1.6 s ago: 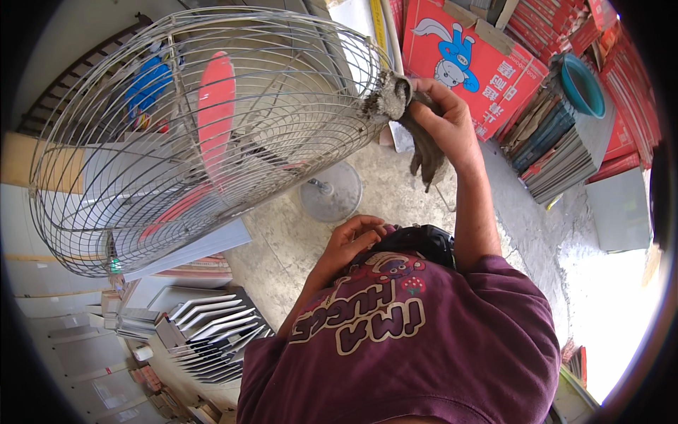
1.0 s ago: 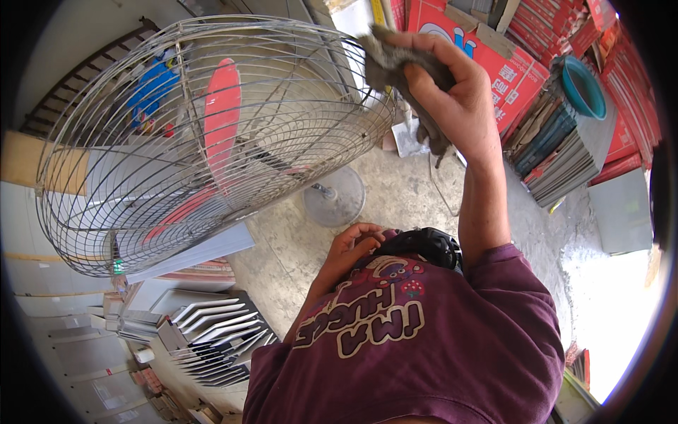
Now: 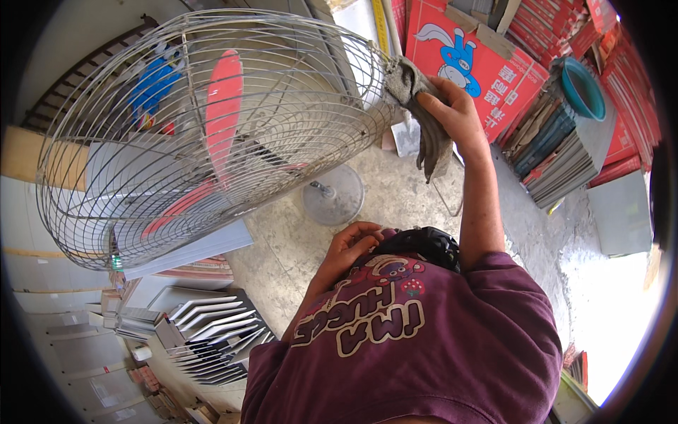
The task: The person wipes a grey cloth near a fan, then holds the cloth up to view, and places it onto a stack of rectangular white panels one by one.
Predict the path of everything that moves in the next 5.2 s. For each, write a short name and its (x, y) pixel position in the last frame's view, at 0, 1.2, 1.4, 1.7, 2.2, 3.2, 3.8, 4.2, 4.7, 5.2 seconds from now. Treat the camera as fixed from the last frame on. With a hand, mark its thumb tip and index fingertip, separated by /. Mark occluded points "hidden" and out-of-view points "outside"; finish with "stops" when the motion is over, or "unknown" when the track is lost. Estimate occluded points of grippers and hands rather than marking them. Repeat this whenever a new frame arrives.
dirty grey cloth: (420, 106) (405, 94) (418, 105) (415, 105) (375, 76) (411, 110) (368, 112) (390, 123) (393, 138) (346, 127)
right hand: (422, 97)/(423, 82) (409, 81)/(406, 68) (426, 97)/(426, 81) (422, 96)/(422, 75) (393, 67)/(387, 31) (419, 108)/(415, 91) (382, 120)/(379, 99) (397, 123)/(399, 107) (403, 134)/(398, 119) (363, 138)/(360, 118)

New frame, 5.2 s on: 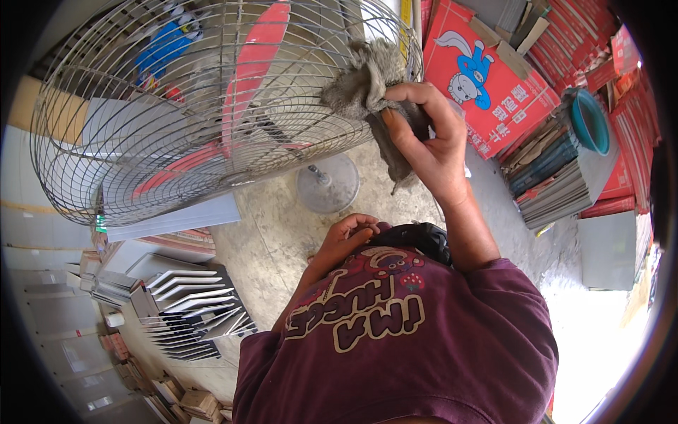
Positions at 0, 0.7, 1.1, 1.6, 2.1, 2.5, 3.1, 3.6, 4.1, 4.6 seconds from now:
dirty grey cloth: (377, 104) (388, 147) (359, 128) (350, 128) (369, 153) (331, 143) (331, 152) (341, 172) (293, 158) (315, 178)
left hand: (371, 232)/(376, 221) (374, 234)/(381, 223) (372, 233)/(377, 223) (372, 232)/(377, 221) (370, 230)/(376, 220) (369, 231)/(373, 222) (353, 216)/(355, 205) (340, 185)/(348, 178) (317, 195)/(320, 169) (311, 185)/(321, 173)
right hand: (392, 118)/(394, 98) (395, 151)/(395, 138) (372, 137)/(370, 114) (362, 136)/(364, 120) (375, 155)/(376, 144) (344, 150)/(340, 129) (344, 153)/(343, 138) (346, 170)/(345, 156) (316, 175)/(305, 155) (321, 174)/(321, 155)

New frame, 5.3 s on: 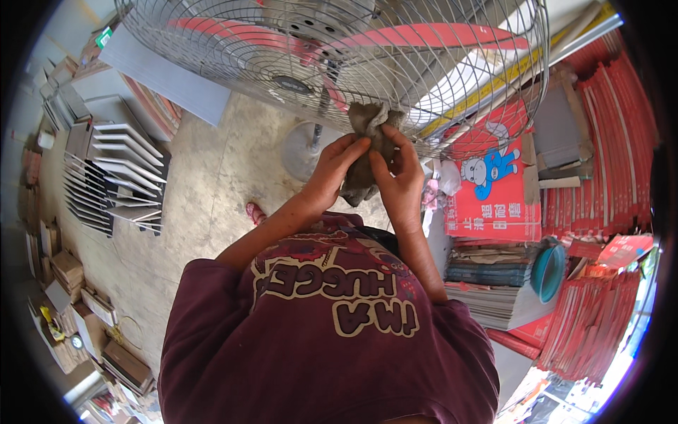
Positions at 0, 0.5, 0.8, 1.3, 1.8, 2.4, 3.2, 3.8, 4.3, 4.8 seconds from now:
dirty grey cloth: (369, 143) (349, 128) (341, 140) (328, 125) (308, 110) (323, 136) (316, 117) (329, 136) (331, 114) (344, 111)
left hand: (363, 141)/(374, 141) (346, 124)/(356, 122) (337, 131)/(349, 132) (322, 124)/(335, 119) (307, 115)/(318, 110) (317, 129)/(329, 130) (314, 118)/(325, 113) (324, 126)/(336, 128) (329, 114)/(341, 106) (339, 117)/(348, 109)
right hand: (375, 154)/(387, 130) (357, 141)/(367, 115) (349, 143)/(358, 121) (333, 137)/(342, 110) (313, 130)/(319, 100) (327, 142)/(338, 123) (322, 136)/(333, 108) (342, 137)/(355, 127) (344, 131)/(363, 109) (354, 132)/(369, 111)

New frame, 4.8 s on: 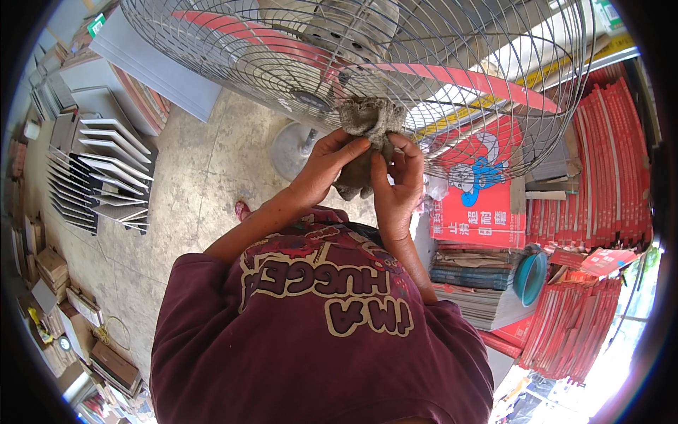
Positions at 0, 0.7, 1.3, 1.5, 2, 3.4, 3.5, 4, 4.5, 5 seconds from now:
dirty grey cloth: (367, 136) (367, 163) (389, 159) (404, 152) (413, 159) (462, 170) (452, 172) (429, 181) (430, 188) (489, 183)
left hand: (362, 142)/(370, 133) (369, 154)/(378, 158) (392, 156)/(397, 156) (409, 155)/(412, 150) (415, 159)/(420, 152) (464, 178)/(467, 166) (455, 175)/(458, 166) (431, 173)/(433, 171) (434, 179)/(438, 178) (485, 192)/(487, 180)
right hand: (376, 158)/(393, 139) (382, 170)/(391, 156) (403, 175)/(416, 154) (414, 175)/(434, 151) (421, 177)/(438, 160) (464, 192)/(490, 180) (457, 190)/(479, 177) (440, 189)/(453, 178) (441, 195)/(447, 183) (488, 208)/(510, 192)

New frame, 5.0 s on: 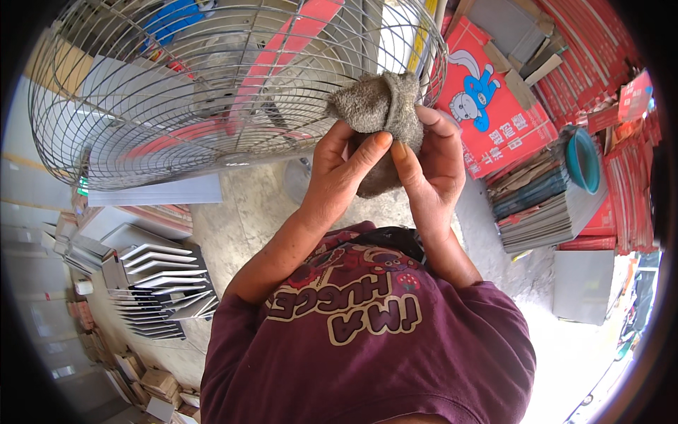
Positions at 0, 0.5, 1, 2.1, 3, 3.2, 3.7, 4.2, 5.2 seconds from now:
dirty grey cloth: (381, 122) (385, 132) (386, 142) (434, 113) (460, 104) (468, 78) (452, 96) (457, 121) (444, 111)
left hand: (381, 134)/(385, 117) (382, 132)/(384, 118) (382, 140)/(387, 131) (382, 174)/(393, 170) (385, 195)/(393, 191) (385, 195)/(392, 191) (383, 198)/(391, 195) stops
right hand: (397, 147)/(419, 110) (397, 141)/(409, 118) (389, 154)/(403, 136) (451, 113)/(446, 97) (479, 94)/(474, 74) (492, 66)/(484, 41) (467, 88)/(464, 70) (475, 121)/(474, 103) (460, 111)/(461, 93)

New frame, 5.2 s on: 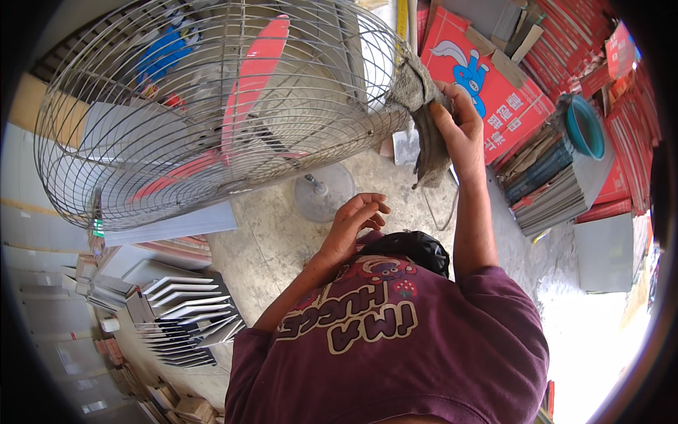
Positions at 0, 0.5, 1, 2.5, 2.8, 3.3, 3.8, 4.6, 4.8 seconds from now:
dirty grey cloth: (421, 108) (422, 129) (397, 96) (350, 121) (355, 136) (359, 164) (321, 153) (336, 176) (335, 180)
left hand: (374, 205)/(383, 201) (378, 206)/(386, 202) (373, 206)/(382, 201) (366, 205)/(375, 202) (366, 205)/(375, 201) (360, 204)/(361, 193) (352, 206)/(355, 194) (325, 186)/(335, 173) (328, 186)/(338, 176)
right hand: (435, 105)/(434, 87) (435, 133)/(436, 110) (423, 110)/(428, 71) (375, 133)/(369, 113) (368, 143)/(364, 127) (368, 166)/(365, 152) (344, 164)/(335, 143) (344, 174)/(341, 159) (340, 180)/(336, 163)

